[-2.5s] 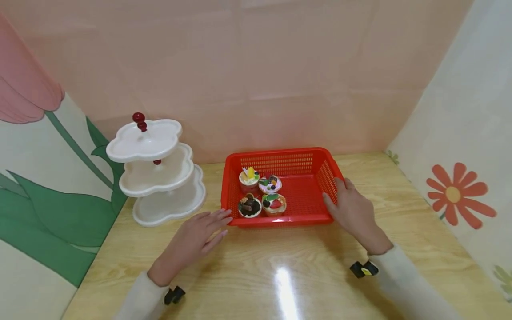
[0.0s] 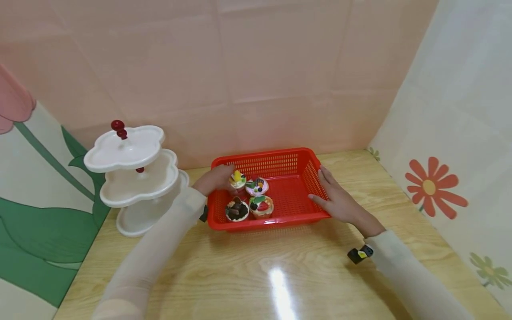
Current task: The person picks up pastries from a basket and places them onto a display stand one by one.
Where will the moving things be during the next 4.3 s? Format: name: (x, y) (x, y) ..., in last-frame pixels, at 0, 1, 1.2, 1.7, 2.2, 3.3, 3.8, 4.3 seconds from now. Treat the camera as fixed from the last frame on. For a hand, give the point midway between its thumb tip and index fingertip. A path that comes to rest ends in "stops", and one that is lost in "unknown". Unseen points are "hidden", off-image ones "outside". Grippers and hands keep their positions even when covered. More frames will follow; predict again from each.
cupcake with cream and yellow fruit topping: (238, 182) (239, 184) (238, 185) (239, 183) (238, 182) (235, 176) (228, 172) (215, 165)
left hand: (246, 181) (245, 188) (245, 188) (248, 186) (246, 184) (244, 176) (237, 171) (224, 163)

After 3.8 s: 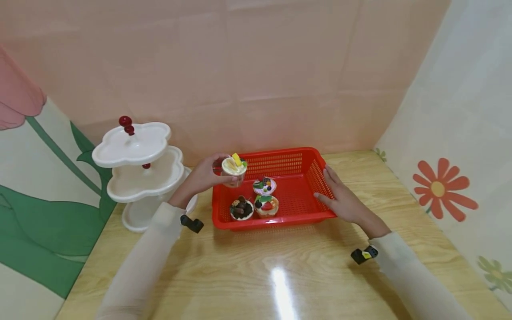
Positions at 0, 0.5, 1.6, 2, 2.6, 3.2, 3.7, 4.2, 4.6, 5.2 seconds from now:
cupcake with cream and yellow fruit topping: (234, 170) (221, 162) (166, 141) (153, 137) (142, 135) stops
left hand: (243, 169) (230, 161) (173, 137) (160, 133) (150, 130) (152, 133) (153, 135) (141, 133) (147, 139) (188, 158)

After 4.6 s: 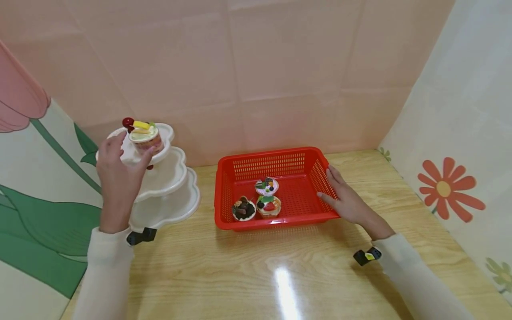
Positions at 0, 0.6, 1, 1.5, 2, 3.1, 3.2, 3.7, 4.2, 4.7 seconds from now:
cupcake with chocolate topping: (244, 210) (244, 210) (244, 210) (244, 210) (244, 210) (244, 210) (244, 210) (247, 209) (249, 203) (249, 197)
left hand: (149, 140) (190, 159) (223, 174) (243, 193) (249, 205) (252, 212) (252, 212) (255, 210) (257, 203) (257, 199)

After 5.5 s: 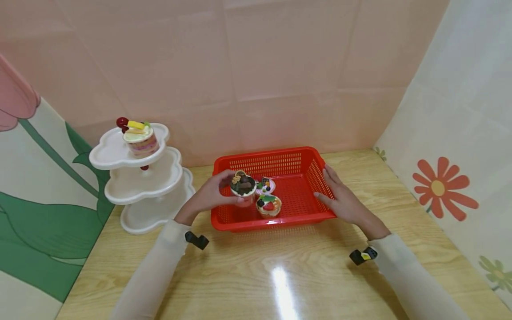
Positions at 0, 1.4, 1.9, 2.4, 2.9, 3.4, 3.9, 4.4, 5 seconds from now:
cupcake with chocolate topping: (243, 188) (195, 183) (159, 179) (117, 162) (97, 148) (94, 143) (98, 140) (104, 142) (106, 142)
left hand: (252, 187) (202, 183) (164, 177) (122, 160) (105, 146) (101, 139) (107, 136) (112, 139) (112, 139)

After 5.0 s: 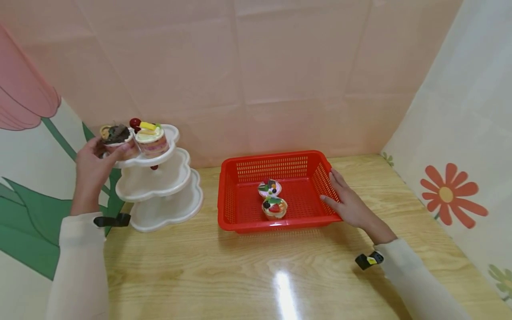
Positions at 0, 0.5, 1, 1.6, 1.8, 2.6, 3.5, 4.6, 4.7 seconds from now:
left hand: (125, 139) (123, 137) (110, 141) (107, 149) (110, 154) (196, 169) (252, 162) (272, 157) (272, 157)

